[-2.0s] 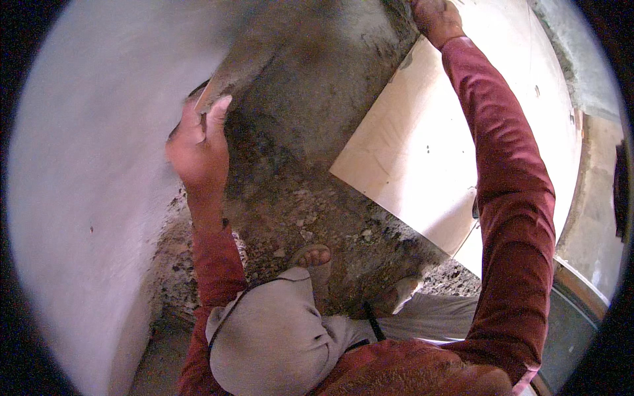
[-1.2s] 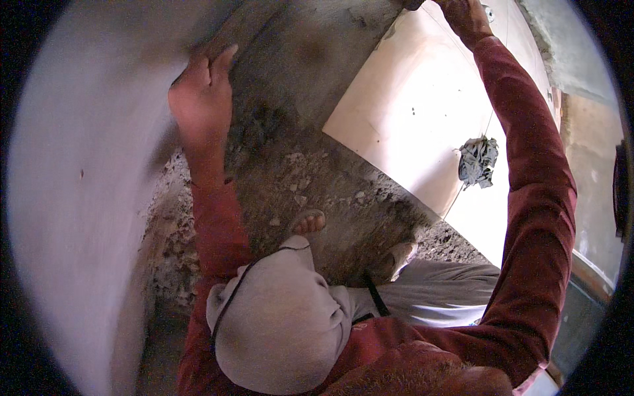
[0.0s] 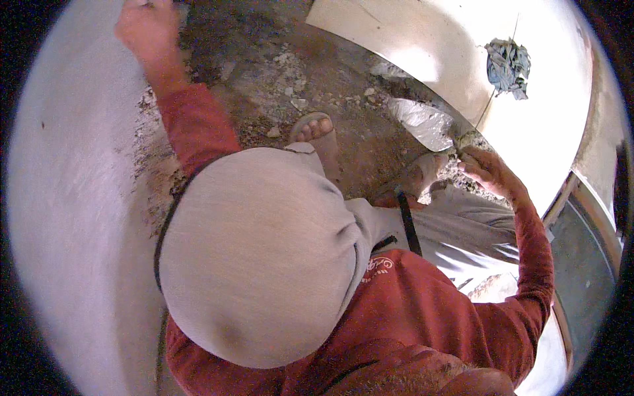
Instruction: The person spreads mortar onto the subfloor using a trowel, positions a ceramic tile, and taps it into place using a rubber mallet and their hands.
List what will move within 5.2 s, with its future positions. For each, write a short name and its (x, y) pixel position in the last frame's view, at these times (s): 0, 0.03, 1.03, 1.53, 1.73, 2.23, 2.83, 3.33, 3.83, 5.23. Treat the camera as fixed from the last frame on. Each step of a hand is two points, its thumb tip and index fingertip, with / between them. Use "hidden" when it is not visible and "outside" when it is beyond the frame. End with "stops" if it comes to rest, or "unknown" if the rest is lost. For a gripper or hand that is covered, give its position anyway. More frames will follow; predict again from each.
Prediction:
metal mortar trowel: (428, 126) (430, 130) (397, 94) outside outside outside outside outside (552, 190) (464, 286)
left hand: outside outside outside outside outside outside outside outside (260, 5)/outside (266, 9)/outside
right hand: (464, 166)/(463, 158) (465, 168)/(465, 160) (422, 129)/(420, 122) outside outside outside outside (452, 29)/(450, 20) (551, 211)/(546, 213) (465, 292)/(460, 304)

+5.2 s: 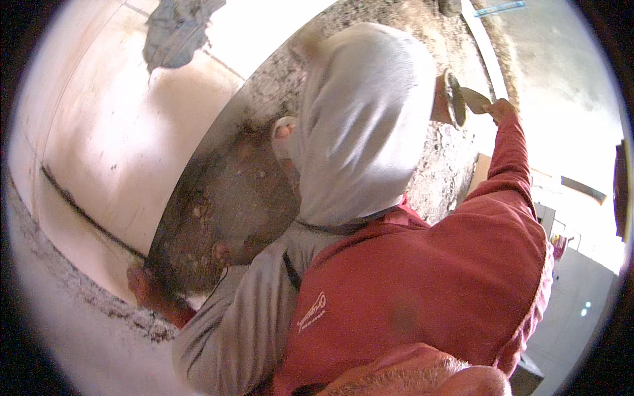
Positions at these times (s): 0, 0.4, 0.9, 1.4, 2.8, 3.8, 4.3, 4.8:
narrow cream ceramic tile: (84, 243) (108, 264) (120, 274) (119, 271) (78, 231) (87, 236) stops
rubber mallet with wooden handle: hidden hidden hidden hidden (128, 20) (42, 193) (43, 183) (50, 227)
left hand: (139, 264)/(130, 259) (143, 265)/(135, 259) (147, 265)/(138, 259) (150, 265)/(143, 260) (92, 213)/(72, 223) stops
right hand: (484, 104)/(495, 116) (408, 109)/(416, 103) (369, 114)/(376, 107) (361, 112)/(366, 105) (188, 14)/(191, 6) (57, 188)/(60, 171) (54, 178)/(57, 160) (56, 223)/(53, 207)

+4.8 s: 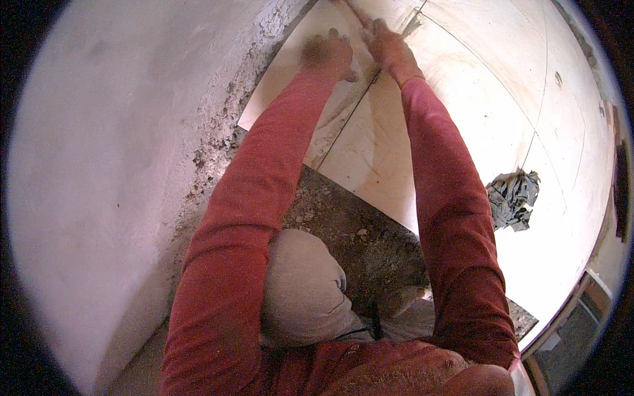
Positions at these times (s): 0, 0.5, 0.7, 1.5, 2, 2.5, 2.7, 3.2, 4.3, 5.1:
rubber mallet with wooden handle: (357, 12) (418, 37) (415, 49) (394, 117) (428, 48) outside outside outside (497, 99) (495, 98)
crumpled grey-blue rag: (513, 199) (513, 199) (513, 199) (513, 199) (513, 199) (513, 199) (513, 199) (513, 199) (513, 199) (549, 106)
left hand: (353, 75)/(343, 45) (354, 76)/(344, 40) (355, 76)/(344, 41) (308, 104)/(306, 54) (332, 69)/(313, 33) (328, 66)/(312, 39) (330, 67)/(314, 40) (333, 68)/(316, 39) stops
right hand: (364, 27)/(378, 24) (408, 35)/(422, 34) (414, 34)/(432, 27) (399, 133)/(406, 121) (443, 105)/(451, 89) (373, 44)/(378, 24) (389, 47)/(399, 21) (420, 38)/(431, 23) (499, 155)/(509, 143) (599, 97)/(590, 82)

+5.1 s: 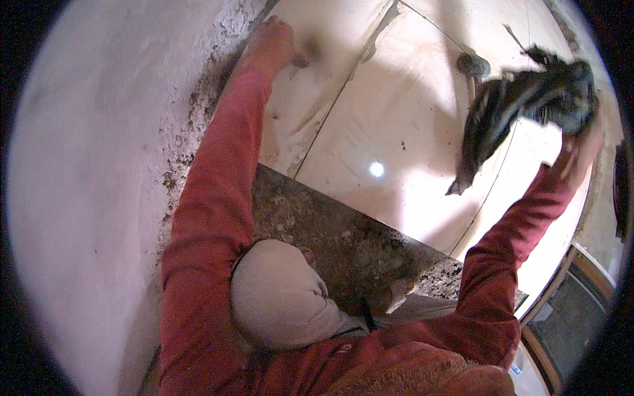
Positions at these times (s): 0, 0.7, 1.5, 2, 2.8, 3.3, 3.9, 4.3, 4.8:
crumpled grey-blue rag: (535, 99) (411, 64) (394, 114) (372, 128) (408, 15) outside (451, 27) (447, 48) (516, 122)
left hand: (303, 63)/(283, 32) (301, 64)/(282, 38) (306, 60)/(288, 23) (307, 56)/(286, 32) (299, 65)/(277, 31) (299, 67)/(279, 28) (291, 68)/(276, 31) (287, 65)/(271, 23) (273, 61)/(264, 19)
right hand: (589, 92)/(578, 76) outside (407, 35)/(412, 26) (354, 76)/(363, 58) outside outside outside (439, 26)/(434, 18) (513, 96)/(509, 85)

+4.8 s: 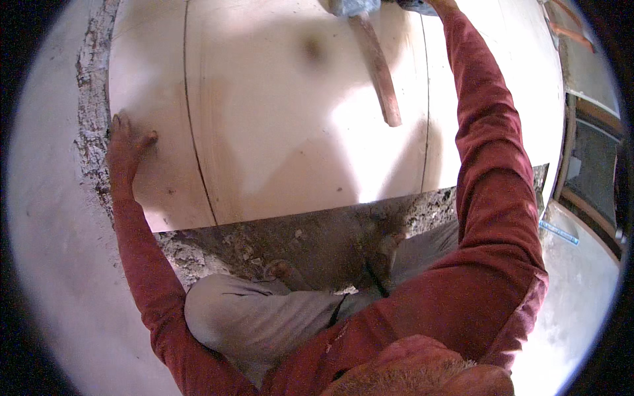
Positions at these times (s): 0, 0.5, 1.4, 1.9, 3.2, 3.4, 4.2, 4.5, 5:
rubber mallet with wooden handle: (369, 42) (369, 42) (369, 42) (369, 42) outside outside outside outside (350, 63)
crumpled grey-blue rag: (416, 6) (427, 118) (239, 49) (208, 136) (423, 106) stops
left hand: (149, 136)/(119, 113) (150, 120)/(124, 103) (159, 118)/(128, 110) (159, 121)/(136, 114) (223, 45)/(181, 40) (221, 46)/(181, 42) (227, 43)/(186, 37) (225, 43)/(183, 39) (182, 71)/(162, 56)
right hand: outside (430, 127)/(426, 109) (194, 25)/(193, 8) (193, 135)/(184, 118) (387, 42)/(394, 28) (304, 4)/outside (191, 19)/outside (191, 17)/outside (350, 92)/(350, 100)

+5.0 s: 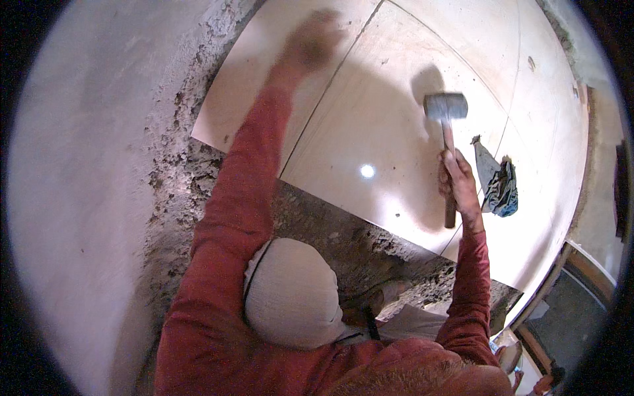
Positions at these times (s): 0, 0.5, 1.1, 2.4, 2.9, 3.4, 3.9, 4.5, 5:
rubber mallet with wooden handle: (447, 131) (457, 142) (457, 142) (457, 142) (457, 142) (457, 142) (457, 142) (457, 142) (457, 167)
crumpled grey-blue rag: (498, 183) (493, 178) (465, 50) (506, 142) (408, 27) (389, 50) (289, 142) (525, 196) (517, 191)
left hand: (340, 43)/(329, 19) (283, 65)/(275, 29) (281, 64)/(280, 30) (259, 66)/(259, 30) (268, 66)/(266, 34) (285, 66)/(279, 30) (276, 56)/(268, 25) (396, 48)/(393, 19) (404, 32)/(397, 4)
right hand: (449, 150)/(440, 155) (504, 163)/(510, 161) outside (500, 120)/(514, 129) (381, 4)/outside (360, 14)/(381, 1) (276, 183)/(276, 149) (525, 218)/(542, 207) (446, 198)/(454, 184)

